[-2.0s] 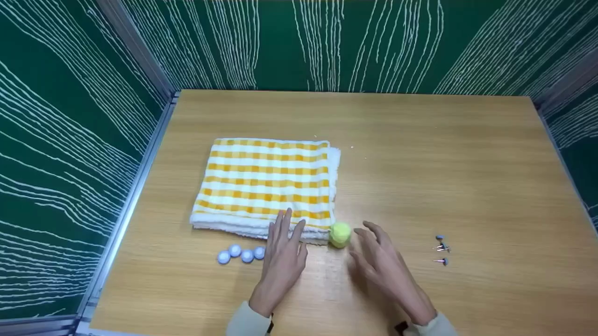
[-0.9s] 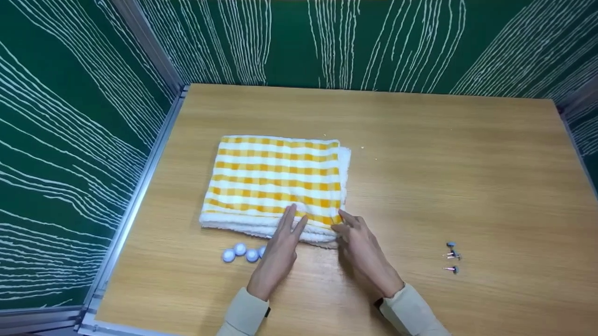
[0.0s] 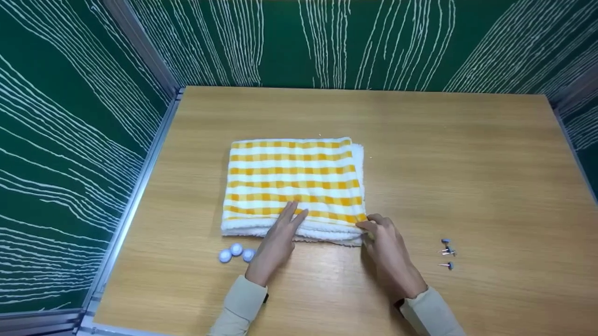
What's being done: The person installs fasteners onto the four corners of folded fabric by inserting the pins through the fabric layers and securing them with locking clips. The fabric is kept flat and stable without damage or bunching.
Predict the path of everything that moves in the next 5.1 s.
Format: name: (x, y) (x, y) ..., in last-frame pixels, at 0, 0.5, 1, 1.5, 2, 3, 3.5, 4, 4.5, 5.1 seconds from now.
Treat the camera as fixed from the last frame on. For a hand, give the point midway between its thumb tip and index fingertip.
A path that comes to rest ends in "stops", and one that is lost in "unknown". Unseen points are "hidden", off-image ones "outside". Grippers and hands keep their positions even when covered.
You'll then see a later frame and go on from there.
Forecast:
yellow checked folded fabric with pom-poms: (294, 189) (319, 193) (337, 196) (339, 200) stops
blue-headed metal pin: (448, 265) (448, 265) hidden hidden hidden (448, 268) (445, 270) (441, 269) (449, 265) (427, 243)
left hand: (308, 222) (318, 222) (334, 224) (335, 231) (340, 231) (386, 252) (410, 255) (416, 254) (408, 232) (402, 217)
right hand: (373, 229) (403, 234) (422, 239) (424, 245) (428, 245) (460, 265) (459, 268) (457, 270) (462, 266) (444, 244)

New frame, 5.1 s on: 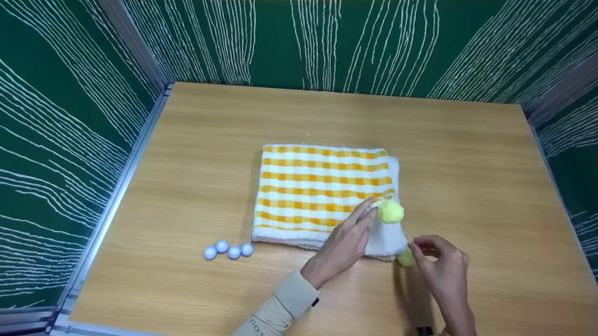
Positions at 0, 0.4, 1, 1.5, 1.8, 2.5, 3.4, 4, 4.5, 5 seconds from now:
blue-headed metal pin: (409, 240) (391, 231) (383, 221) (383, 221) (383, 221) (383, 222) hidden hidden (382, 222) hidden
right hand: (425, 241) (404, 229) (396, 220) (395, 217) (393, 216) (396, 221) (389, 215) (388, 216) (395, 222) (389, 218)

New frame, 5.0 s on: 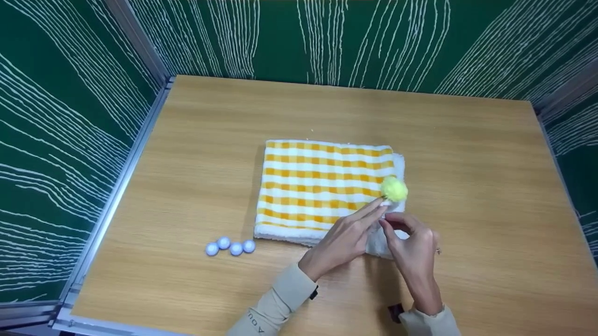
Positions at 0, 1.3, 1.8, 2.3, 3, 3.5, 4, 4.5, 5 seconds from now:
left hand: (392, 214) (388, 215) (389, 217) (389, 216) (388, 218) (390, 219) (390, 222) (384, 234) (362, 245)
right hand: (395, 217) (407, 218) (396, 213) (397, 218) (393, 213) (395, 214) (398, 214) (404, 218) (404, 220)

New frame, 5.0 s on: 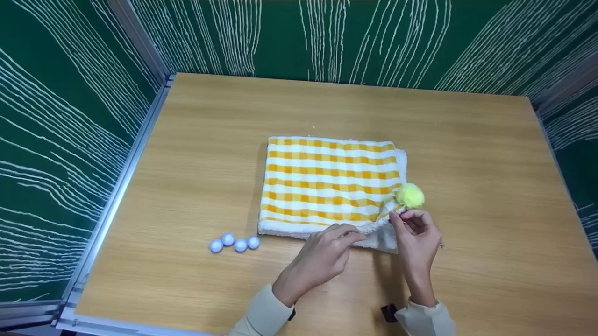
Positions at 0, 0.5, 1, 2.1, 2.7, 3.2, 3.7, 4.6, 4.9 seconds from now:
light blue round locking clip: (253, 243) (253, 243) (253, 243) hidden (261, 244) (267, 248) (273, 250) (295, 243) (299, 240)
left hand: (368, 238) (340, 237) (316, 244) (273, 241) (278, 240) (281, 246) (286, 247) (312, 241) (316, 239)

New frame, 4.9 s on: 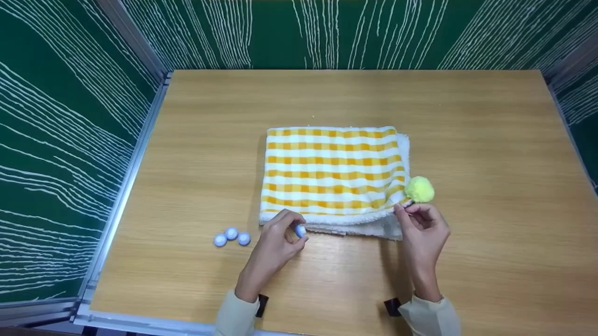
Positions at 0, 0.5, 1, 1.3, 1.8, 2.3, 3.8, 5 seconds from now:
light blue round locking clip: (300, 231) (313, 226) (328, 214) (343, 206) (352, 199) (364, 192) (384, 192) (366, 181)
left hand: (318, 229) (328, 229) (345, 217) (358, 209) (368, 202) (382, 195) (402, 196) (386, 181)

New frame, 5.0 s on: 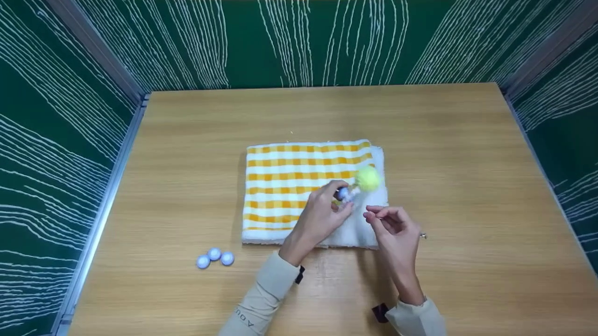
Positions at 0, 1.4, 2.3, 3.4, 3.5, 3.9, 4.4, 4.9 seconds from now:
light blue round locking clip: (343, 194) (275, 184) stops
blue-headed metal pin: (350, 197) (282, 184) stops
left hand: (362, 193) (291, 183) (341, 209) (394, 247) stops
right hand: (384, 214) (394, 223) (412, 232) (435, 235) (435, 234) (433, 237) (434, 235) (432, 241)

